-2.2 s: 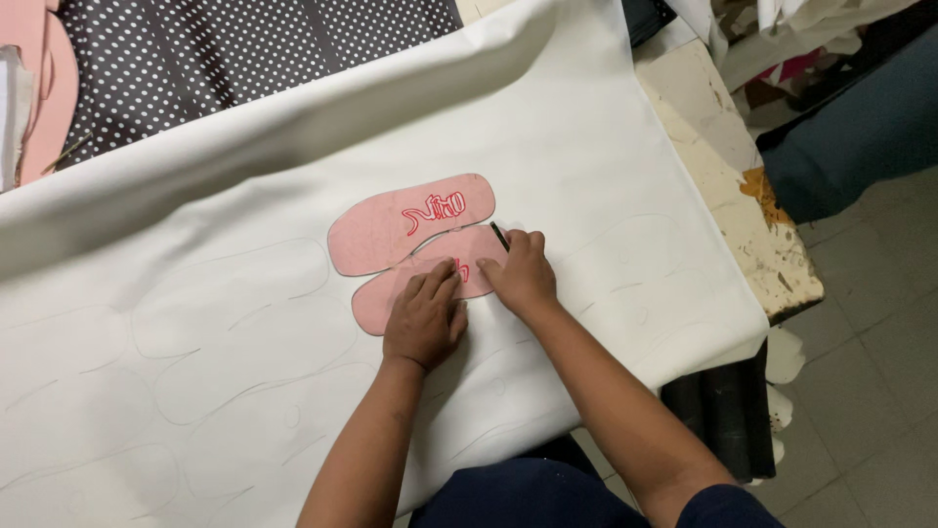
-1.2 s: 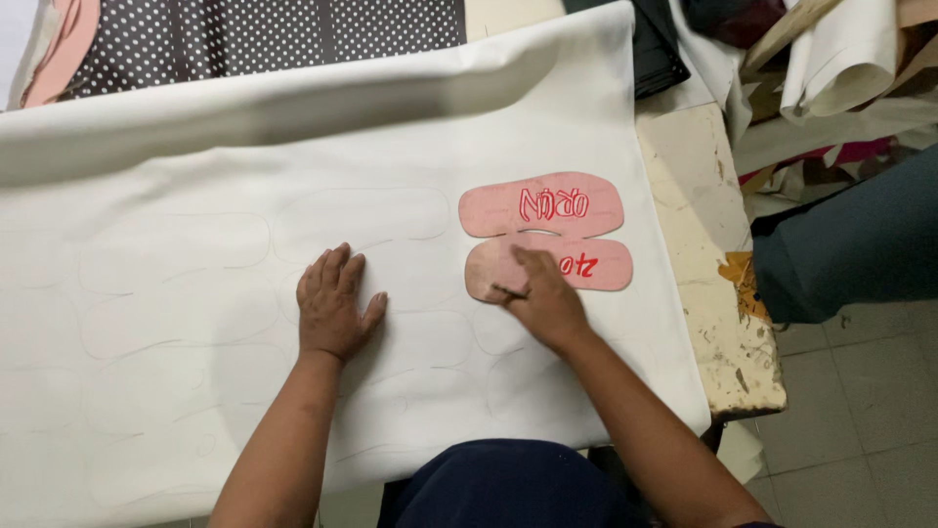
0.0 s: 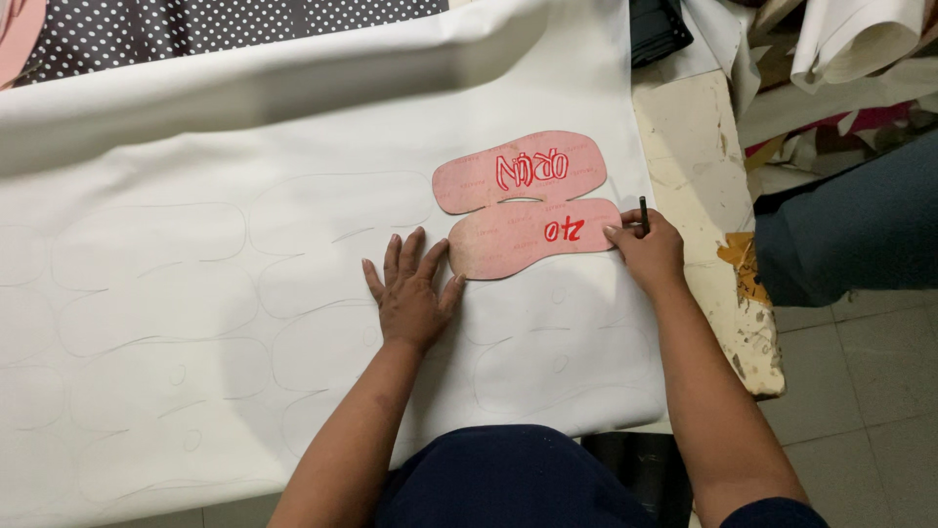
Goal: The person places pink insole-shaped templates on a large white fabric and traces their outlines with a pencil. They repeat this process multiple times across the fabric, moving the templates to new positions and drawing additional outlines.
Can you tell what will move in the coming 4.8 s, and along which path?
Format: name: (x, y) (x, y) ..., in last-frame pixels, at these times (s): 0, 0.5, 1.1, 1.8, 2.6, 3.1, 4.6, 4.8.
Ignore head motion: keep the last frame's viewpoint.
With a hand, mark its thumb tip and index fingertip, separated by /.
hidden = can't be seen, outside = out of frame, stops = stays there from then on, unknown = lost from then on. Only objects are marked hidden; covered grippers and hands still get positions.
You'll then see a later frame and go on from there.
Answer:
dark pencil: (643, 217) (644, 218) (647, 218) (648, 217) (642, 214) (468, 233) (516, 125) (611, 116)
left hand: (463, 279)/(444, 243) (451, 276)/(426, 245) (463, 277)/(446, 247) (466, 277)/(448, 246) (498, 272)/(502, 253) (557, 312)/(544, 263) (526, 249)/(543, 225) (530, 242)/(545, 217)
right hand: (607, 231)/(621, 225) (609, 232)/(622, 225) (609, 230)/(623, 226) (610, 232)/(625, 227) (610, 232)/(636, 228) (453, 239)/(463, 238) (503, 124)/(510, 128) (599, 114)/(602, 119)

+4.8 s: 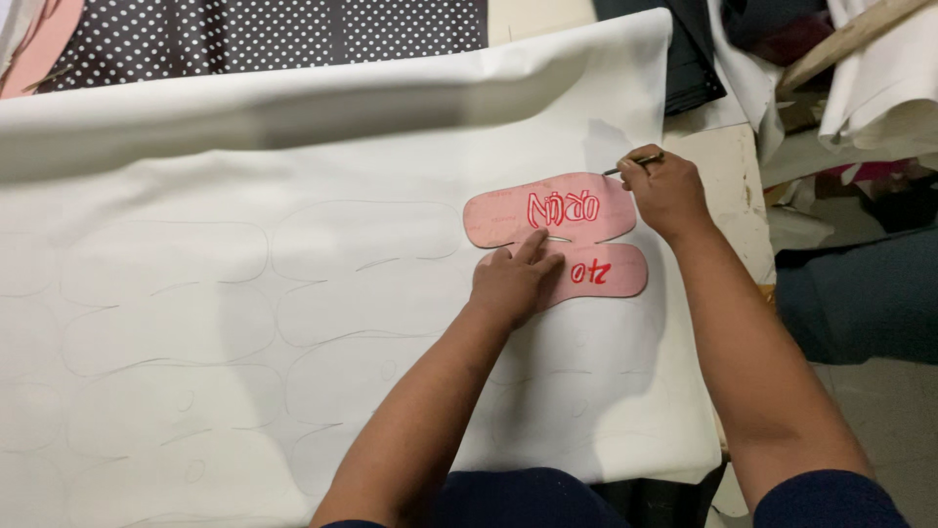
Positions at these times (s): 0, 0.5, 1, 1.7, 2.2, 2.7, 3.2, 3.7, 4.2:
dark pencil: (633, 164) (628, 237) (676, 297) (512, 324) (592, 243) (582, 233) (633, 251) (647, 341) (723, 454)
left hand: (545, 281)/(560, 257) (546, 284)/(559, 257) (531, 287)/(560, 258) (512, 283)/(552, 252) (524, 300)/(545, 282) (524, 295)/(545, 281) (521, 297)/(544, 278) (499, 332)/(487, 297) (465, 417)/(463, 375)
right hand: (623, 161)/(624, 166) (625, 235)/(624, 236) (667, 296)/(668, 295) (497, 321)/(500, 312) (584, 239)/(580, 242) (585, 228)/(584, 231) (629, 234)/(616, 241) (633, 354)/(635, 327) (689, 435)/(700, 449)

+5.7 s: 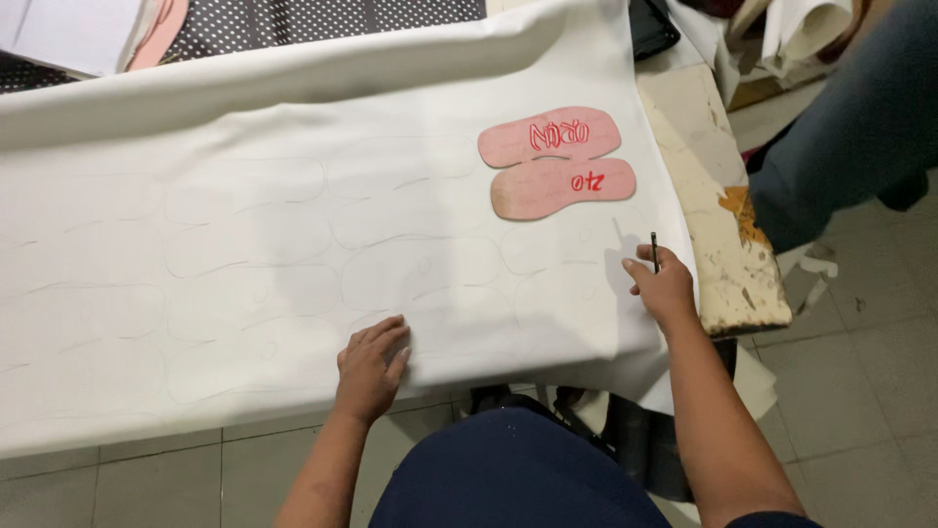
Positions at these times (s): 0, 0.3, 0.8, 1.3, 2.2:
pink double-insole template: (557, 161) (557, 161) (504, 186) (432, 263) (433, 264)
dark pencil: (655, 254) (641, 189) (586, 227) (613, 209) (587, 160)
left hand: (404, 355)/(405, 332) (383, 322)/(389, 316) (370, 296)/(379, 301) (366, 289)/(374, 286) (367, 294)/(376, 286)
right hand: (625, 264)/(641, 252) (604, 196)/(641, 179) (560, 233)/(565, 241) (617, 180)/(585, 212) (576, 154)/(568, 150)

